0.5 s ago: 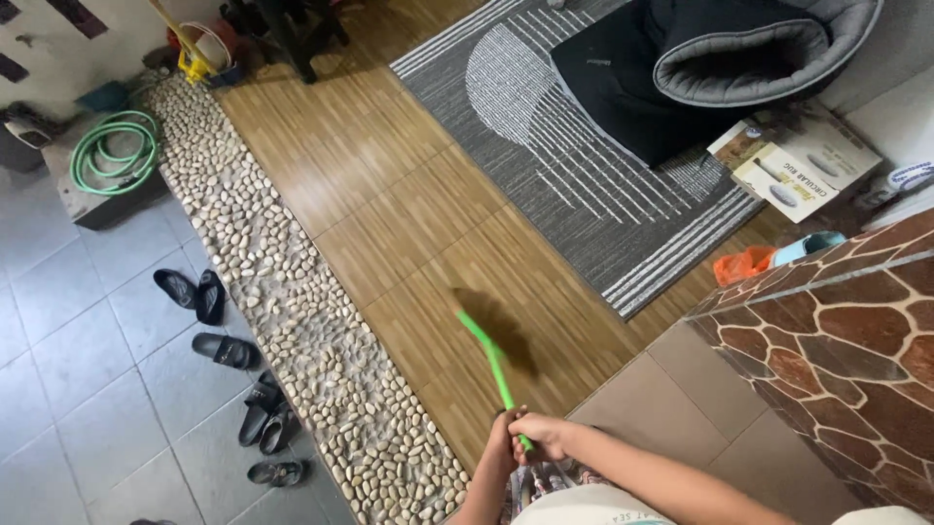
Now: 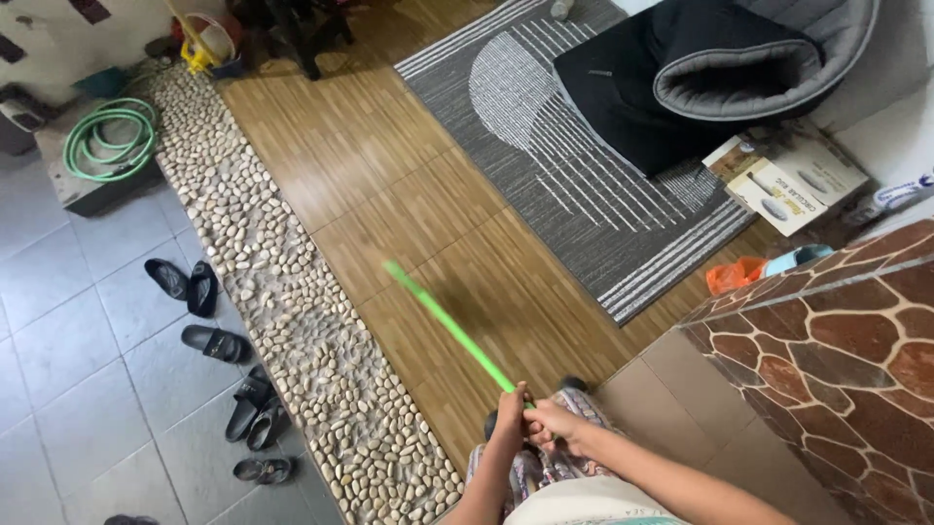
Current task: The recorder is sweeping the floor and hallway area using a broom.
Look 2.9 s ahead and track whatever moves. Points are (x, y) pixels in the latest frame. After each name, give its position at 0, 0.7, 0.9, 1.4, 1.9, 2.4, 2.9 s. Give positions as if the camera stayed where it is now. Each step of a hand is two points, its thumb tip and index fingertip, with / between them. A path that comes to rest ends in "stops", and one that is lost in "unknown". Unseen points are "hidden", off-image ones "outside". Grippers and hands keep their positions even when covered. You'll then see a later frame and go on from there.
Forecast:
green broom: (452, 328) (413, 383) (409, 329) (524, 259) (487, 227) (647, 140) (544, 203)
left hand: (520, 380)/(525, 393) (500, 394)/(506, 399) (506, 360)/(512, 368) (542, 308)/(536, 324) (542, 246)/(558, 258) (527, 240)/(535, 249) (531, 274)/(535, 272)
right hand: (520, 416)/(534, 421) (501, 418)/(514, 414) (510, 382)/(526, 383) (527, 335)/(529, 338) (590, 242)/(585, 246) (644, 204)/(652, 205) (577, 260)/(584, 258)

